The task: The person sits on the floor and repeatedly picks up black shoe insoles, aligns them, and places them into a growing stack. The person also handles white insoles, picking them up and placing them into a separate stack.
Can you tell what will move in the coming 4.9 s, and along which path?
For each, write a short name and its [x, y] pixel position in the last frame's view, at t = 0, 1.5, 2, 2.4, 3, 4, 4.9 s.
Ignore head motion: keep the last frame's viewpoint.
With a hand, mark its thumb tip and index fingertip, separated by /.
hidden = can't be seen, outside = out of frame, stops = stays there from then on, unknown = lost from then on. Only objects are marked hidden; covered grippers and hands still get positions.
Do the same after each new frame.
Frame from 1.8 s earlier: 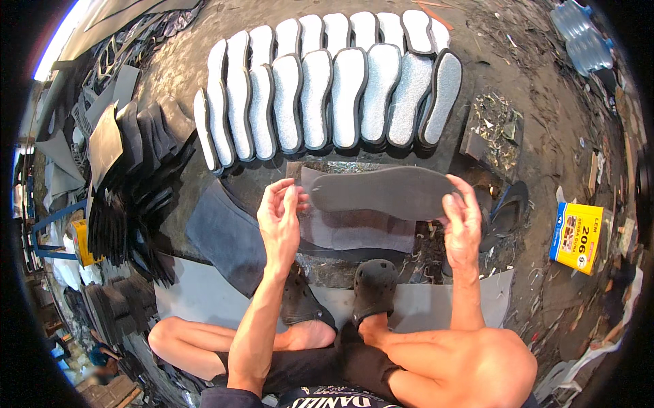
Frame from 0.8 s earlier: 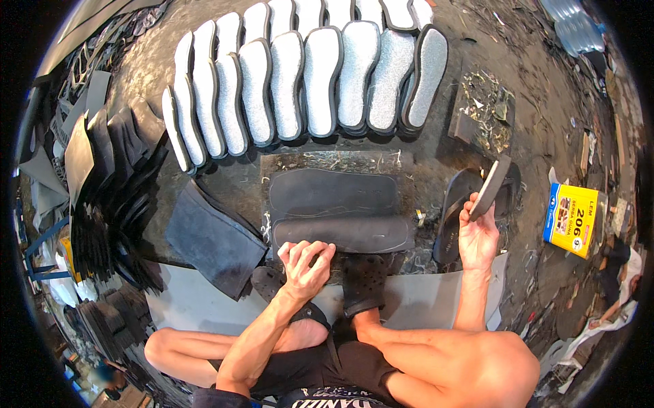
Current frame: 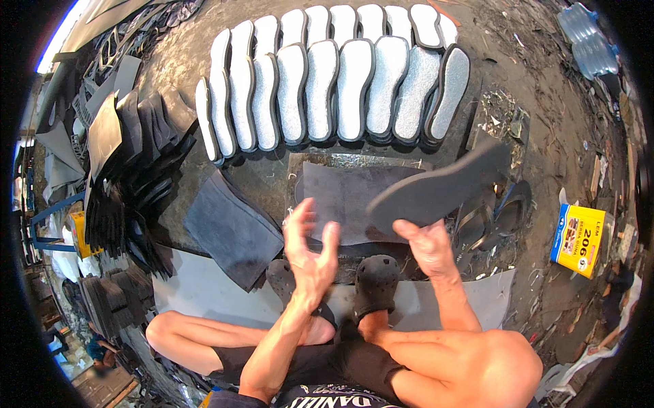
black insole with white underside: [439, 191] [376, 203] [364, 225] [365, 227] [363, 226] [358, 220] [358, 220]
black insole with white underside: [426, 26] [426, 26] [426, 26] [426, 26] [426, 26] [421, 20] [368, 229]
left hand: [327, 224]/[309, 202] [313, 209]/[315, 186] [314, 225]/[304, 214] [316, 226]/[306, 215] [315, 222]/[305, 223] [349, 244]/[347, 228] [322, 227]/[319, 210]
right hand: [400, 226]/[407, 190] [442, 204]/[442, 188] [416, 226]/[422, 213] [416, 229]/[422, 215] [414, 227]/[431, 208] [414, 30]/[428, 13] [421, 225]/[421, 199]

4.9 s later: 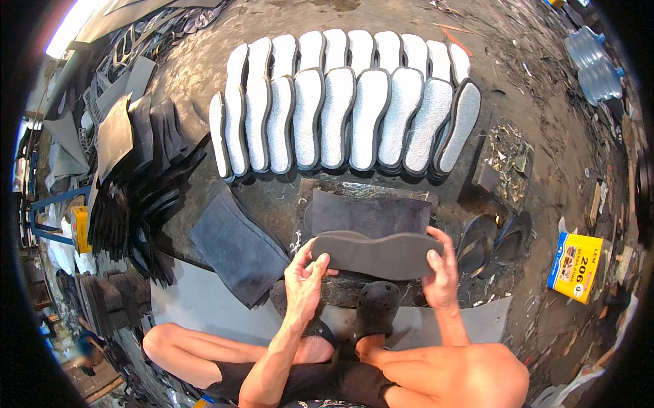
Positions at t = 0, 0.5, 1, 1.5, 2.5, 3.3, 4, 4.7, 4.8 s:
dark rubber sheet: [370, 219] [366, 223] [361, 225] [361, 225] [374, 234] [138, 214] [92, 192] stops
black insole with white underside: [376, 257] [447, 227] [425, 251] [374, 218] [374, 217] hidden hidden hidden hidden
left hand: [331, 252]/[329, 235] [317, 218]/[329, 204] [312, 226]/[292, 201] [323, 218]/[313, 206] [324, 212]/[316, 212] [124, 254]/[110, 253] [214, 229]/[202, 214] [211, 228]/[200, 224] [212, 227]/[203, 225]
right hand: [426, 256]/[427, 230] [498, 238]/[494, 224] [472, 239]/[473, 222] [425, 224]/[435, 208] [420, 224]/[444, 215] [396, 225]/[393, 222] [376, 248]/[373, 247] [370, 256]/[368, 253] [372, 255]/[370, 253]

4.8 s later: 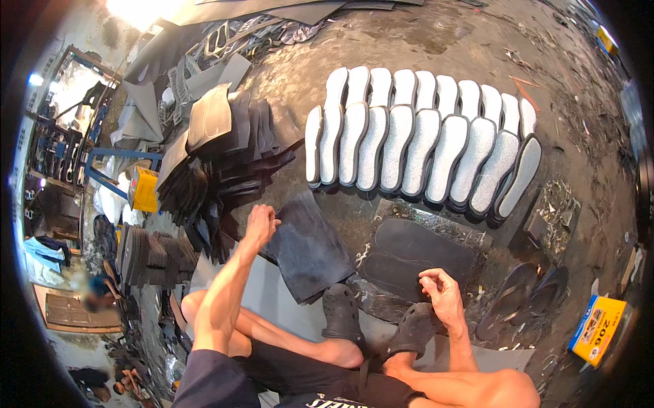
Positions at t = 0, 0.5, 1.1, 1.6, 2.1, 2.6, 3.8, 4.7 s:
dark rubber sheet: [309, 247] [309, 247] [351, 304] [427, 256] [423, 259] [424, 254] stops
black insole with white underside: [519, 177] [519, 177] [519, 177] [519, 177] [526, 170] [507, 244] [512, 189] [417, 271]
left hand: [278, 225]/[271, 221] [288, 241]/[284, 240] [350, 357]/[347, 357] [375, 257]/[369, 235] [372, 256]/[369, 241] [404, 261]/[411, 254] [401, 236]/[402, 232] [373, 254]/[365, 244]
right hand: [422, 279]/[420, 277] [412, 280]/[410, 278] [418, 283]/[410, 278] [467, 263]/[477, 250] [498, 195]/[533, 176] [464, 254]/[492, 219] [545, 251]/[554, 226] [460, 281]/[465, 268]

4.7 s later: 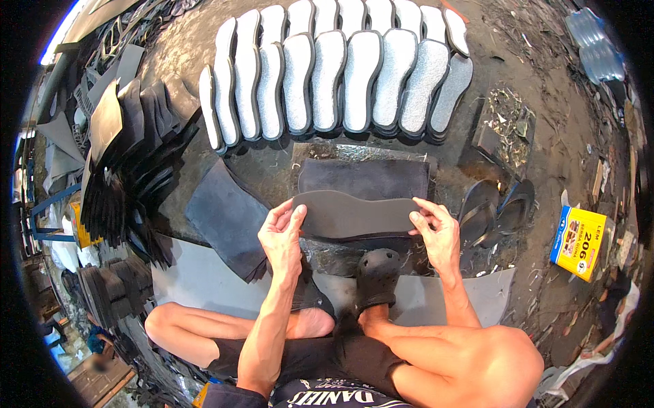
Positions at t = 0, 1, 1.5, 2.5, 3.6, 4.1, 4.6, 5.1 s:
dark rubber sheet: [364, 184] [364, 184] [364, 184] [364, 184] [372, 193] [376, 197] [366, 214] [366, 214]
black insole with white underside: [457, 32] [457, 32] [457, 32] [505, 16] [454, 191] [470, 221] [368, 198] [367, 190]
left hand: [303, 208]/[293, 198] [314, 219]/[302, 207] [314, 215]/[298, 211] [315, 215]/[301, 219] [318, 208]/[320, 202] [314, 216]/[312, 219] [315, 201]/[304, 188] [315, 194]/[305, 183]
right hand: [412, 215]/[415, 199] [412, 226]/[416, 211] [401, 198]/[424, 167] [493, 23]/[498, 28] [483, 208]/[483, 185] [479, 212]/[478, 186] [419, 199]/[427, 178] [416, 195]/[427, 176]

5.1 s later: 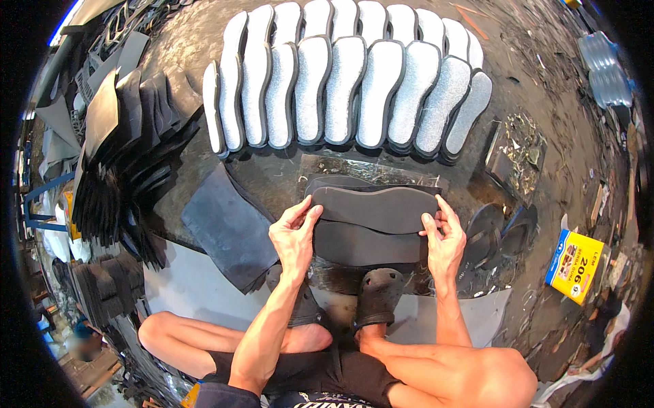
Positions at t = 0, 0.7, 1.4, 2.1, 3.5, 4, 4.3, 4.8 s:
dark rubber sheet: [372, 231] [372, 231] [385, 230] [383, 191] [63, 189] [79, 170] stops
black insole with white underside: [375, 208] [378, 207] [392, 216] hidden hidden hidden hidden hidden
dark rubber sheet: [228, 226] [228, 226] [228, 226] [228, 226] [228, 226] [228, 226] [253, 207] [233, 222]
left hand: [320, 208]/[310, 196] [322, 205]/[312, 193] [336, 210]/[329, 193] [366, 293]/[362, 285] [66, 189]/[73, 188] [179, 214]/[181, 204] [214, 200]/[200, 185] [229, 215]/[225, 206]
right hand: [424, 216]/[436, 197] [422, 219]/[435, 202] [439, 220]/[448, 207] [408, 228]/[390, 230] [397, 253]/[391, 249] [429, 282]/[422, 277] [421, 294]/[413, 287] [388, 281]/[380, 274]

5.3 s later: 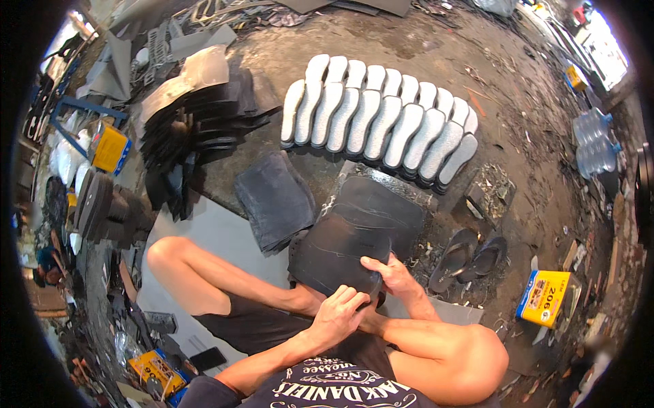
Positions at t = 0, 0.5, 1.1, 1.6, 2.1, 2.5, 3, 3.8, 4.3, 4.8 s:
dark rubber sheet: [340, 253] [401, 258] [398, 269] [384, 243] [385, 219] [437, 225] [459, 246] [469, 243] [406, 211] [401, 184]
black insole with white underside: [291, 110] [291, 110] [291, 110] [291, 110] [291, 110] [291, 110] [292, 108] [367, 144] [375, 178] [382, 216]
left hand: [365, 314]/[367, 302] [353, 244]/[363, 235] [369, 254]/[371, 240] [341, 213]/[351, 206] [355, 269]/[401, 231] [328, 126]/[310, 111] [292, 129]/[281, 135] [335, 168]/[329, 145] [362, 202]/[368, 199] [354, 183]/[348, 177]
right hand: [366, 258]/[359, 250] [423, 264]/[406, 252] [444, 268]/[428, 260] [464, 246]/[428, 236] [417, 271]/[457, 215] [459, 252]/[464, 243] [472, 252]/[469, 250] [484, 245]/[484, 239] [447, 234]/[453, 217] [439, 204]/[445, 195]

